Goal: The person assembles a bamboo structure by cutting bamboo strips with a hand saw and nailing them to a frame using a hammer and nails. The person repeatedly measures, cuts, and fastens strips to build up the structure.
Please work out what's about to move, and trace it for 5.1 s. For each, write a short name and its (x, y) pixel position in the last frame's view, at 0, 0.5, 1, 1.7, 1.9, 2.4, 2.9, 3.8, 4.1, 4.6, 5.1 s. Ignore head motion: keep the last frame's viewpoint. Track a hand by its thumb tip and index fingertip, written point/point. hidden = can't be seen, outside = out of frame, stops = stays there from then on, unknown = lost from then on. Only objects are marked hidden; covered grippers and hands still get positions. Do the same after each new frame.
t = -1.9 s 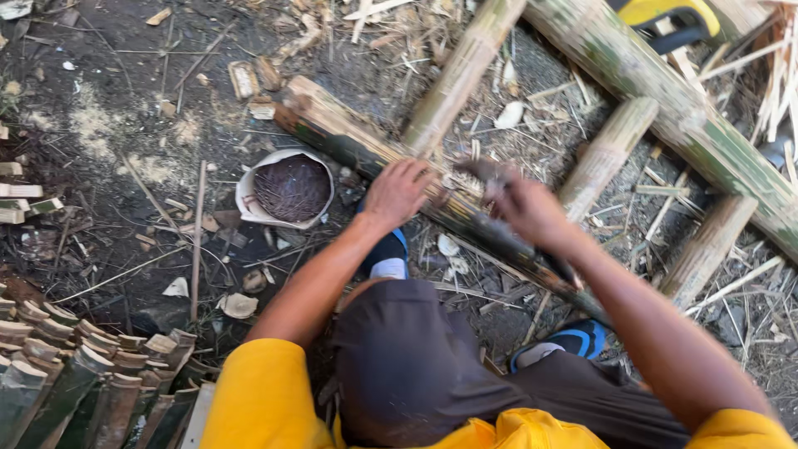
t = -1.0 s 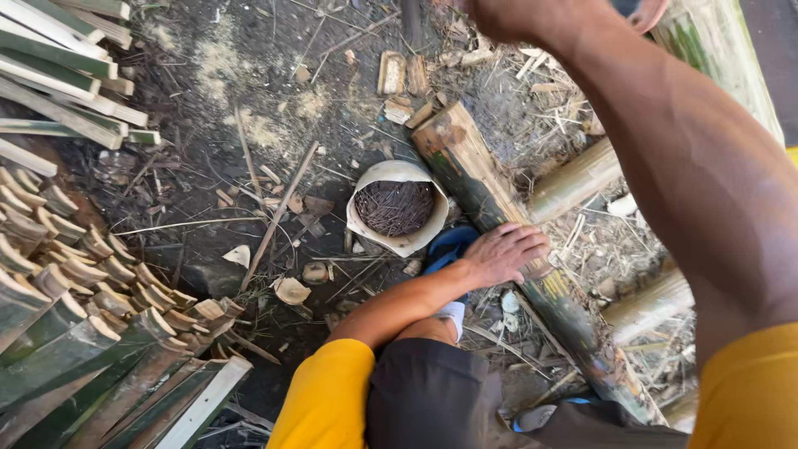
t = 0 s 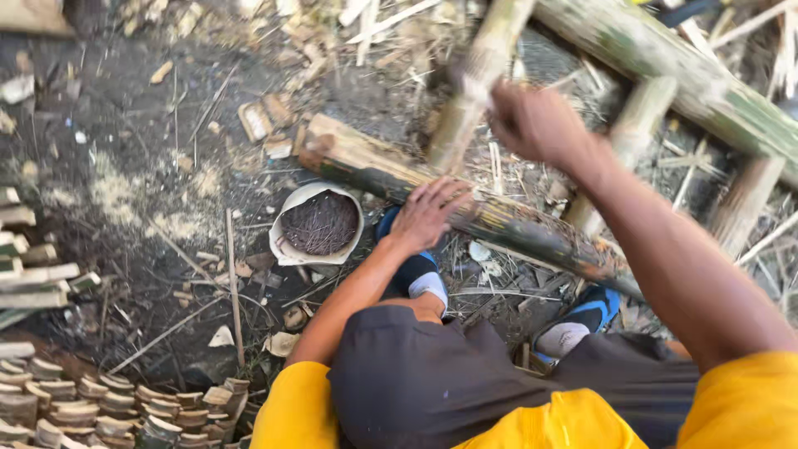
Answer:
claw hammer with dark grip: (489, 102) (522, 285) (534, 299) hidden hidden hidden hidden (524, 310) stops
thin green bamboo strip: hidden hidden hidden hidden hidden hidden outside (456, 58) (613, 231) (609, 268) (626, 255)
left hand: (447, 228)/(466, 195) (430, 200)/(431, 191) (405, 241)/(402, 232) (358, 221)/(349, 221) (330, 231)/(330, 229) (174, 259)/(173, 248) outside (433, 142)/(415, 124) (504, 214)/(500, 197) (547, 226)/(544, 215) (564, 280)/(553, 263)
right hand: (486, 123)/(499, 113) (489, 298)/(483, 283) (487, 300)/(487, 291) (498, 293)/(492, 281) (508, 284)/(505, 274) (435, 247)/(429, 243) (398, 253)/(392, 250) (580, 237)/(568, 230) (683, 250)/(694, 238) (629, 278)/(634, 276) (649, 276)/(641, 281)

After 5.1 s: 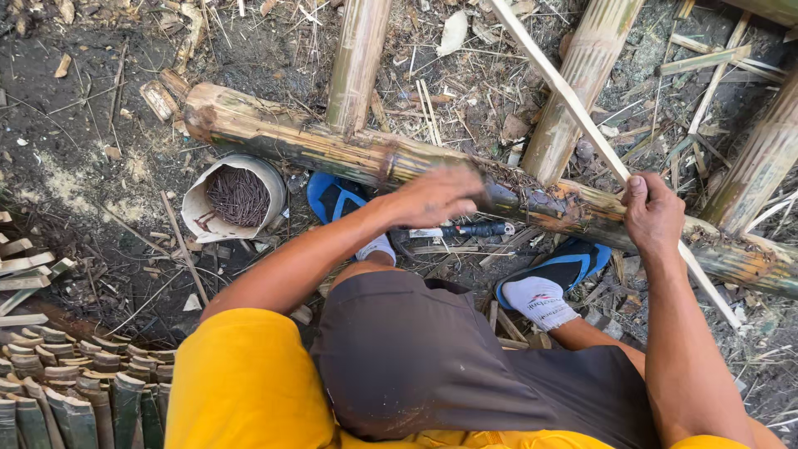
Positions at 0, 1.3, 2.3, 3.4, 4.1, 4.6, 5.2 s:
thin green bamboo strip: (605, 150) (568, 179) (582, 206) (576, 209) (582, 117) (485, 99) (416, 25)
left hand: (476, 200)/(477, 180) (513, 190)/(526, 179) (503, 189)/(513, 173) (497, 194)/(501, 188) (479, 133)/(489, 117) (409, 128)/(417, 104) (369, 73)/(369, 46)
right hand: (634, 174)/(630, 181) (597, 197)/(605, 191) (577, 209)/(591, 206) (568, 210)/(584, 209) (633, 81)/(641, 69) outside outside

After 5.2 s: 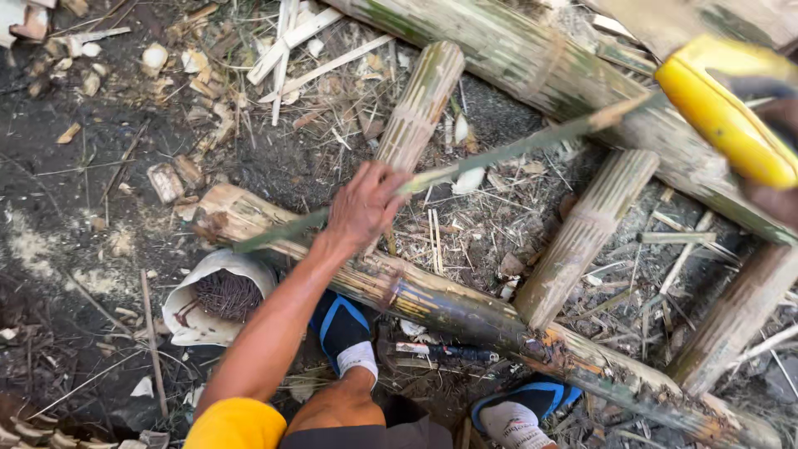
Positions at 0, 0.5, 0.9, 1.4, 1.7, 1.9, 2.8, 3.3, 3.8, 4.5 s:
hand saw with yellow handle: (711, 81) (625, 192) (570, 210) (572, 202) (564, 117) (574, 223) (556, 227) (553, 213) (612, 178) (553, 217)
thin green bamboo strip: (461, 166) (523, 65) (535, 60) (543, 57) (539, 60) (530, 58) (521, 60) (520, 60) (516, 63) (547, 40)
left hand: (406, 196)/(411, 174) (527, 75)/(538, 51) (522, 72)/(537, 52) (517, 72)/(526, 66) (515, 77)/(527, 69) (517, 73)/(525, 65) (523, 61)/(487, 75) (523, 65)/(492, 68) (488, 95)/(471, 48) (526, 44)/(485, 68)
right hand: (738, 129)/(733, 106) (606, 285)/(614, 283) (572, 283)/(583, 283) (573, 274)/(581, 265) (559, 206)/(566, 202) (575, 278)/(584, 261) (556, 293)/(562, 286) (553, 277)/(565, 263) (600, 247)/(609, 233) (554, 289)/(561, 282)

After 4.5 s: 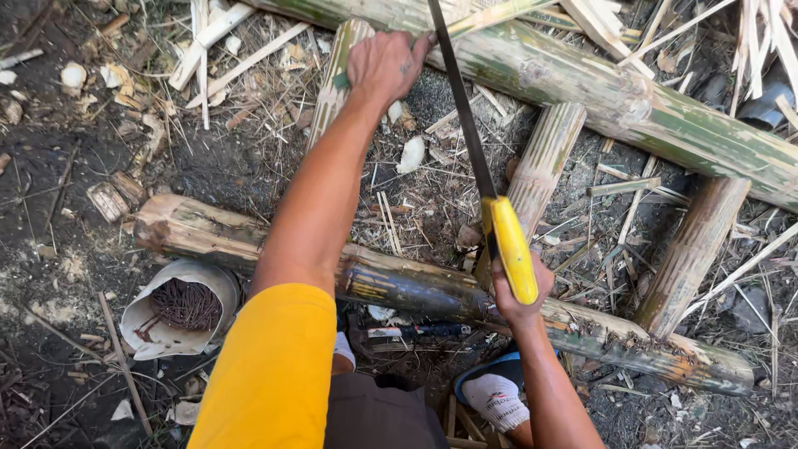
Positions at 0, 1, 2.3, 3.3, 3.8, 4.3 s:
hand saw with yellow handle: (487, 193) (482, 180) (454, 169) (454, 188) (507, 163) (531, 185)
thin green bamboo strip: (451, 29) (448, 36) (425, 1) (423, 2) (383, 31) (403, 38)
left hand: (431, 35)/(403, 63) (430, 44)/(403, 63) (391, 4)/(391, 5) (384, 9)/(386, 13) (339, 43)/(337, 42) (433, 29)/(431, 35)
right hand: (499, 262)/(505, 254) (492, 239)/(498, 229) (464, 245)/(469, 242) (458, 232)/(464, 215) (511, 236)/(517, 226) (538, 259)/(538, 256)

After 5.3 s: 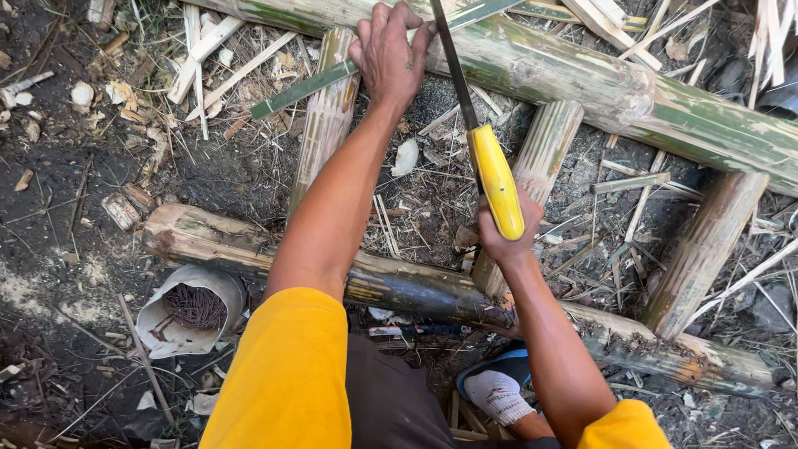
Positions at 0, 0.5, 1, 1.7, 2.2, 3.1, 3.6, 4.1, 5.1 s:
claw hammer with dark grip: (411, 331) (411, 331) (411, 331) (411, 331) (411, 331) (411, 331) (411, 331) (411, 331) (422, 360)
hand saw with yellow handle: (474, 127) (513, 189) (517, 161) (521, 173) (523, 191) (464, 132) (486, 192) (404, 285) (295, 410)
thin green bamboo strip: (399, 40) (417, 43) (387, 47) (396, 48) (399, 47) (387, 54) (357, 96) (305, 268) (261, 280)
left hand: (431, 30)/(418, 23) (436, 45)/(429, 25) (434, 37)/(425, 18) (435, 42)/(425, 22) (434, 41)/(425, 21) (433, 37)/(425, 19) (386, 75)/(392, 52) (347, 272)/(367, 261) (226, 291)/(226, 289)
right hand: (487, 209)/(490, 200) (496, 236)/(503, 226) (498, 215)/(503, 205) (501, 233)/(506, 224) (499, 239)/(506, 229) (495, 179)/(501, 166) (530, 125)/(536, 118) unknown

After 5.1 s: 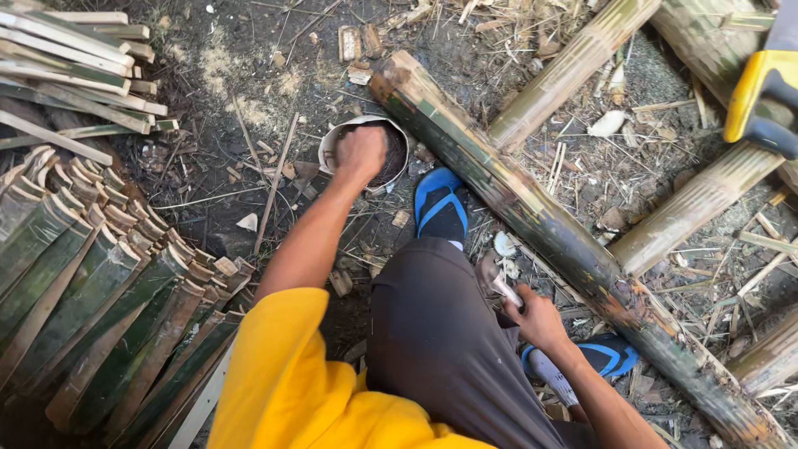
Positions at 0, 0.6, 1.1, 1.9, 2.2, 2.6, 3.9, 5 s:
claw hammer with dark grip: (511, 294) (587, 249) (577, 263) (566, 250) (588, 263) (578, 248) (538, 232) (547, 218)
thin green bamboo strip: (446, 125) (446, 125) (475, 142) (469, 142) (469, 140) (470, 140) (467, 142) (466, 148)
left hand: (376, 145)/(375, 144) (386, 140)/(379, 140) (544, 183)/(547, 180) (536, 195)/(540, 190) (536, 194)/(541, 190) (536, 194)/(541, 190) (389, 155)/(382, 153) (494, 159)/(499, 155)
right hand: (507, 301)/(516, 294) (575, 263)/(580, 263) (570, 279)/(561, 280) (567, 265)/(570, 264) (579, 271)/(579, 264) (577, 263)/(578, 265) (533, 253)/(533, 259) (546, 239)/(546, 238)

